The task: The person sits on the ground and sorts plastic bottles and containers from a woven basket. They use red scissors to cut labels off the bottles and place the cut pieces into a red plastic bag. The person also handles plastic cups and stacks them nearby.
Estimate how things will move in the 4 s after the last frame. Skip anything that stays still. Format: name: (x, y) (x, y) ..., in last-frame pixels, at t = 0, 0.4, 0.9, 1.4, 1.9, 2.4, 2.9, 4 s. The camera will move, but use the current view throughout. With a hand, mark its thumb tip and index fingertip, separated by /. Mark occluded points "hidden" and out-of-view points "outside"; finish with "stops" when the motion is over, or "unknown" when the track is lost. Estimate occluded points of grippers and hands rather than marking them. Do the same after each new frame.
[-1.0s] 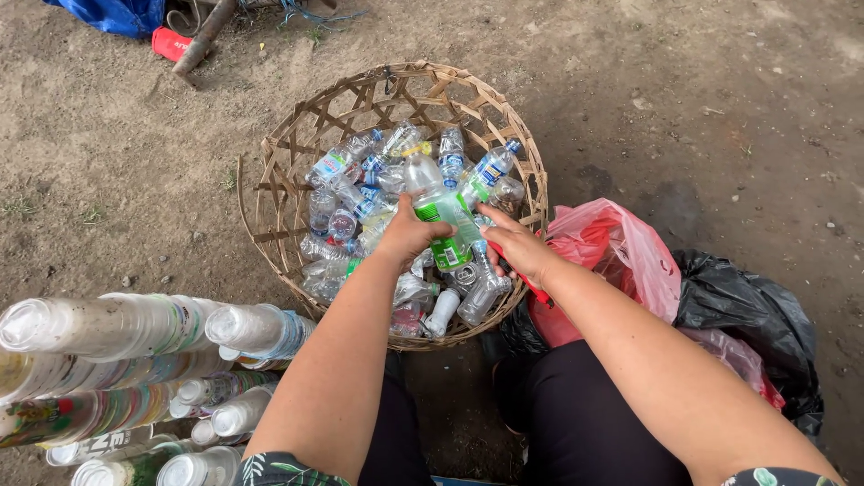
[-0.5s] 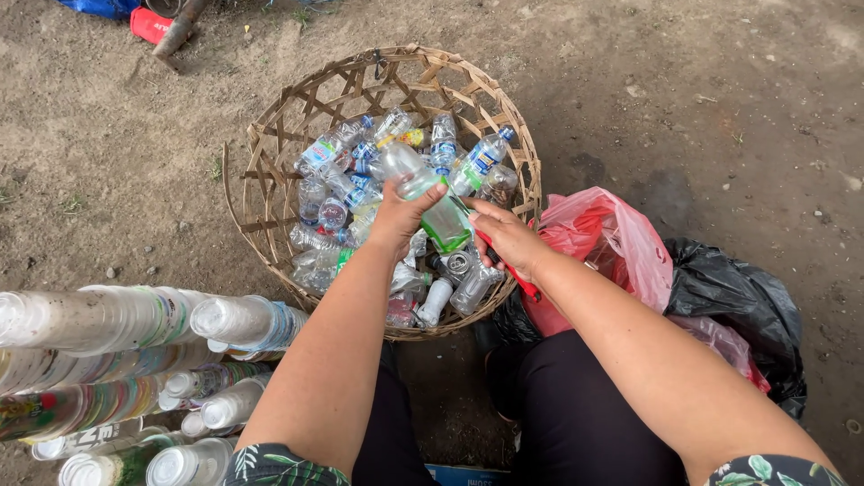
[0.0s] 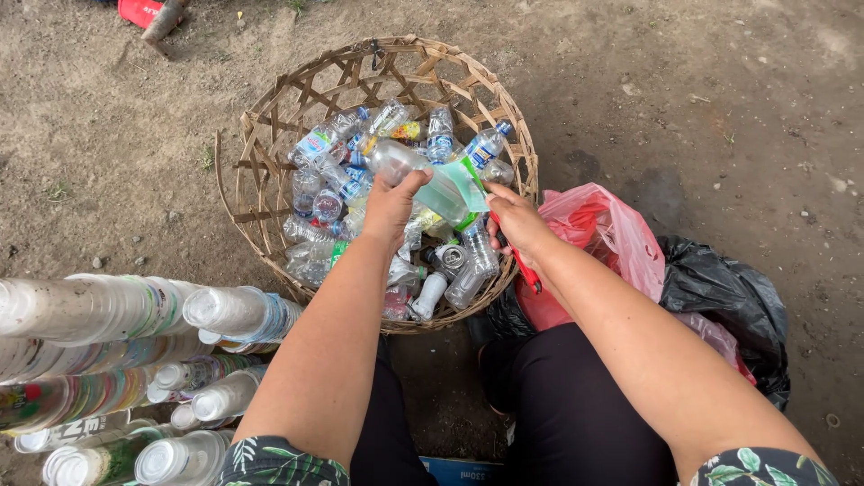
clear plastic bottle with yellow neck ring: (417, 178) (420, 167) (432, 195) (439, 187) (412, 165) (399, 166) (388, 162) (384, 149)
red-handled cutter: (514, 252) (524, 229) (518, 225) (502, 234) (513, 240) (512, 227) (511, 220) (492, 228)
green plastic bottle label: (456, 192) (480, 179) (468, 228) (461, 253) (462, 234) (471, 221) (470, 210) (439, 214)
left hand: (434, 177)/(410, 169) (444, 167)/(413, 152) (439, 194)/(418, 169) (468, 200)/(440, 174) (446, 174)/(415, 147) (422, 154)/(381, 148) (389, 143)/(359, 147) (414, 145)/(381, 156)
right hand: (493, 197)/(482, 184) (517, 188)/(512, 177) (478, 202)/(495, 181) (457, 214)/(469, 214) (483, 219)/(489, 219) (491, 199)/(496, 207) (495, 189)/(496, 195) (459, 207)/(461, 205)

